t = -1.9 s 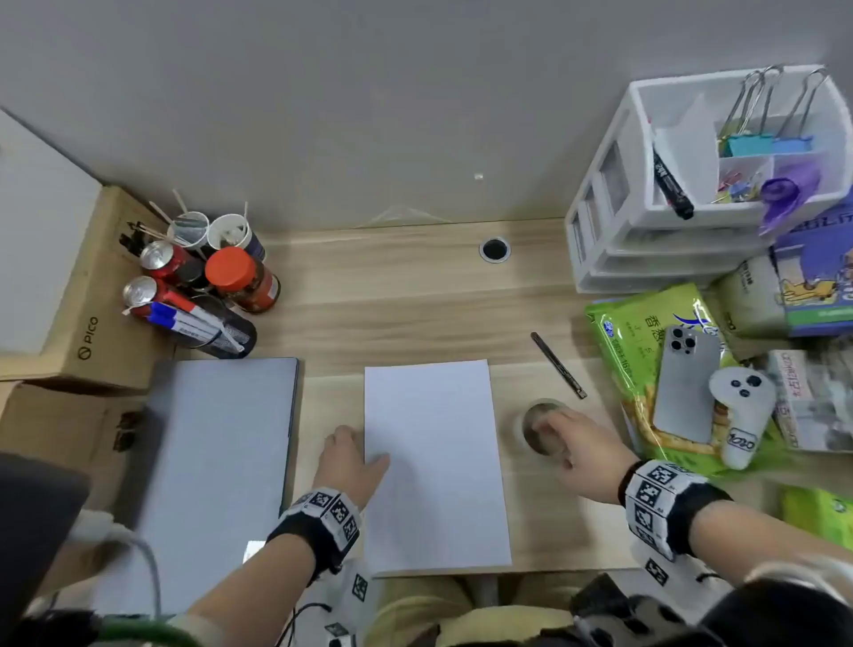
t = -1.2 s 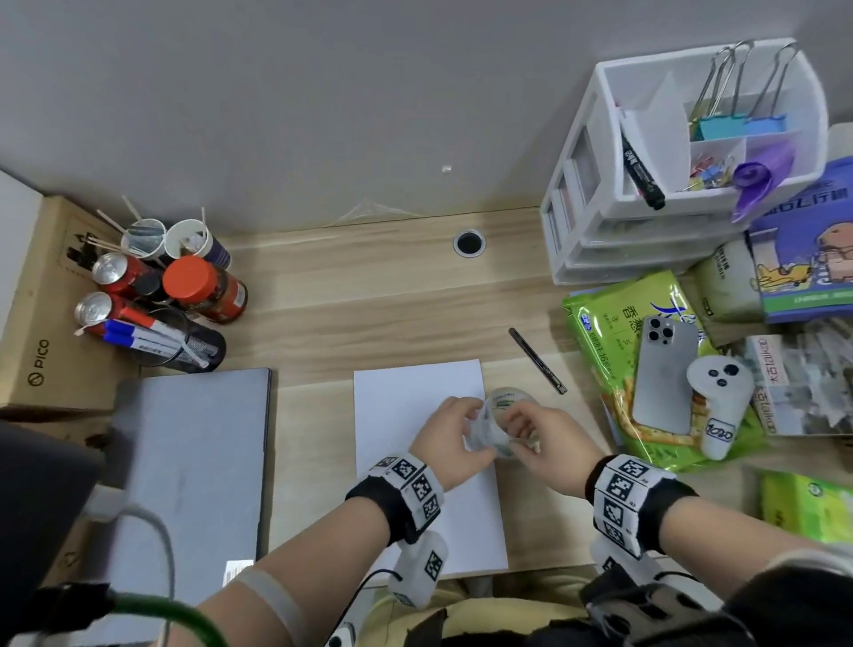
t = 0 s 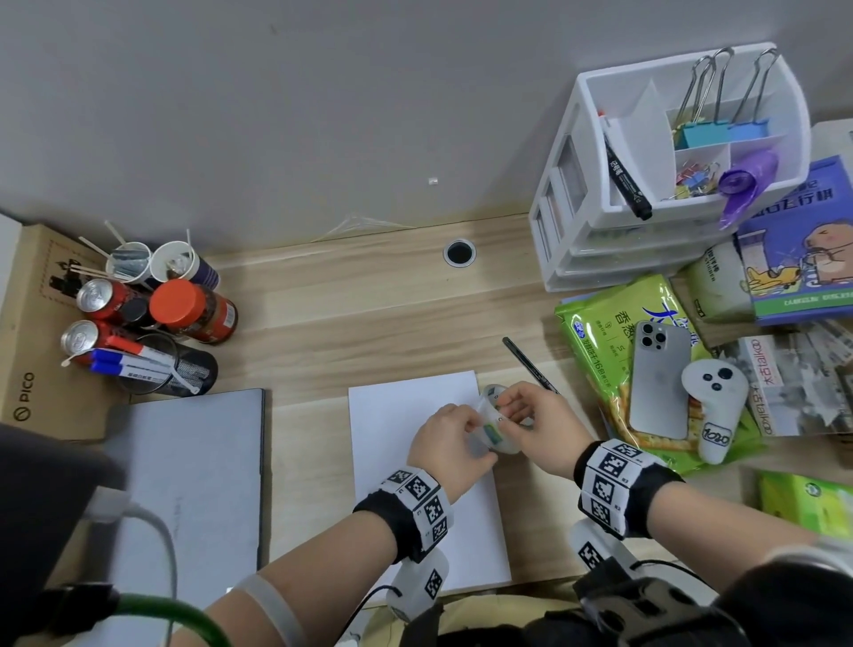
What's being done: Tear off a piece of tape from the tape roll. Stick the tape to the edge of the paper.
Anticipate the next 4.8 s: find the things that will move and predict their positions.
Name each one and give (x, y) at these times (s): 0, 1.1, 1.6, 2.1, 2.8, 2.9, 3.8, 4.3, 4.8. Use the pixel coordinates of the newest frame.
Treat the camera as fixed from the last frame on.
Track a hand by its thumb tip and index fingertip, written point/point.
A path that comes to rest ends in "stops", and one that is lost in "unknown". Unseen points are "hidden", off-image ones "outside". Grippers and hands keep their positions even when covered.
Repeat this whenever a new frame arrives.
clear tape roll: (493, 420) (519, 443) (514, 428) (507, 422) (507, 423) (510, 423) (531, 417) (545, 413) hidden
piece of clear tape: hidden hidden hidden hidden hidden hidden (494, 454) (465, 441) (433, 399)
left hand: (493, 450)/(483, 425) (504, 456)/(504, 458) (505, 458)/(506, 463) (504, 462)/(505, 464) (509, 470)/(507, 470) (511, 471)/(510, 474) (484, 449)/(491, 452) (461, 453)/(471, 437) (379, 412)/(358, 390)
right hand: (503, 424)/(499, 410) (528, 457)/(510, 441) (518, 459)/(507, 461) (523, 456)/(509, 458) (537, 457)/(510, 451) (544, 457)/(514, 450) (492, 447)/(489, 430) (467, 443)/(461, 437) (435, 398)/(438, 386)

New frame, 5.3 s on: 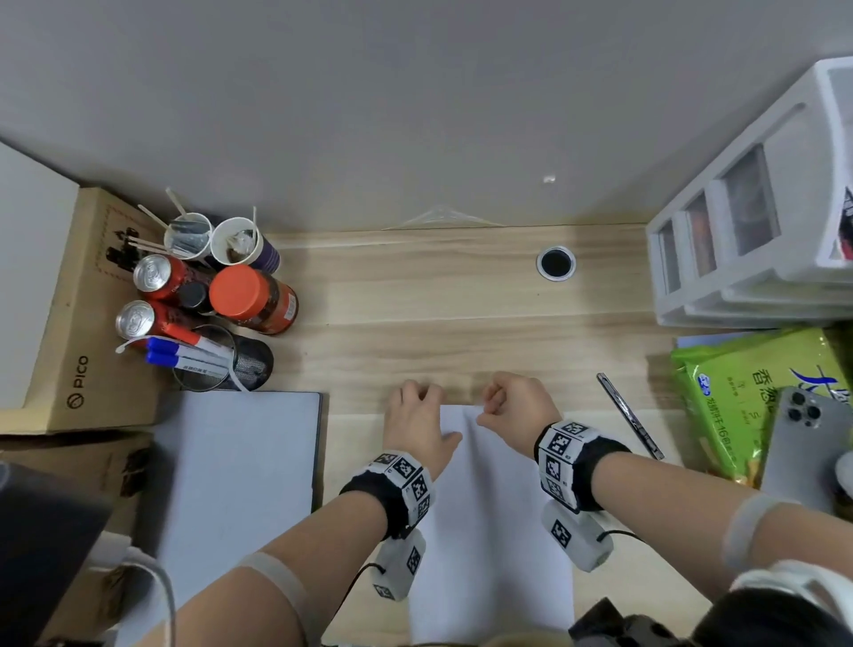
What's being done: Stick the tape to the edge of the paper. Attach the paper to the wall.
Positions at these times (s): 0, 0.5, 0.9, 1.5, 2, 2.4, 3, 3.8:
white sheet of paper: (488, 518) (488, 518) (488, 518) (499, 520) (514, 524) (521, 535) (529, 516) hidden
piece of clear tape: (481, 411) (482, 408) (484, 408) (488, 408) (505, 416) hidden hidden hidden
left hand: (458, 430)/(440, 401) (467, 429)/(449, 402) (464, 432)/(458, 398) (484, 422)/(479, 419) (497, 423)/(494, 429) (512, 451)/(505, 450) (522, 425)/(510, 430) unknown
right hand: (484, 421)/(488, 408) (485, 414)/(487, 398) (486, 410)/(488, 392) (499, 416)/(484, 395) (510, 422)/(502, 393) (536, 443)/(529, 398) (557, 425)/(567, 440) unknown

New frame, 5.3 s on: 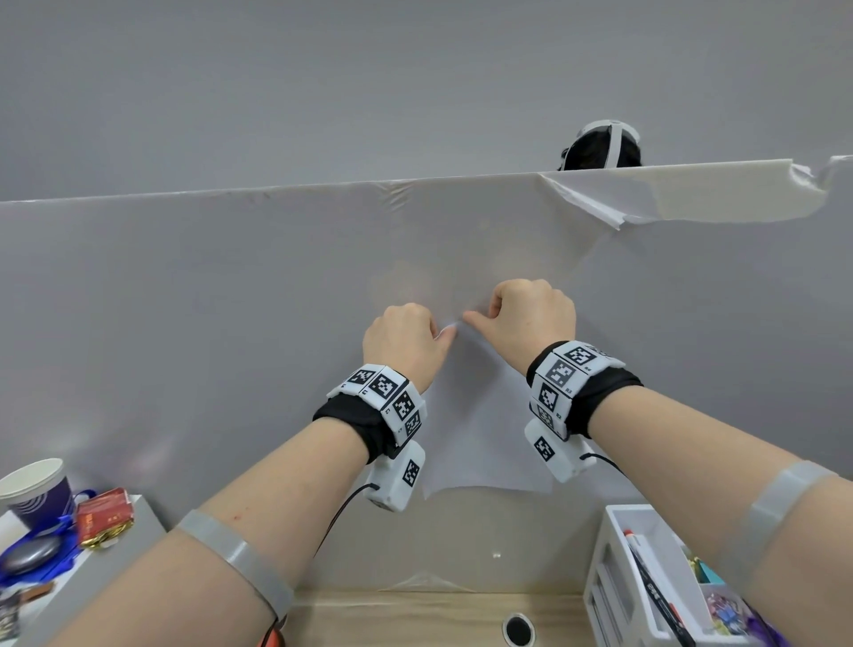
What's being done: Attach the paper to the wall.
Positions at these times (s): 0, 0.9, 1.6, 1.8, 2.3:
left hand: (456, 322)/(433, 346) (442, 333)/(423, 355) (435, 335)/(418, 358) stops
right hand: (466, 312)/(495, 323) (486, 308)/(513, 330) (492, 305)/(517, 327) (499, 303)/(521, 322) (472, 307)/(492, 324)

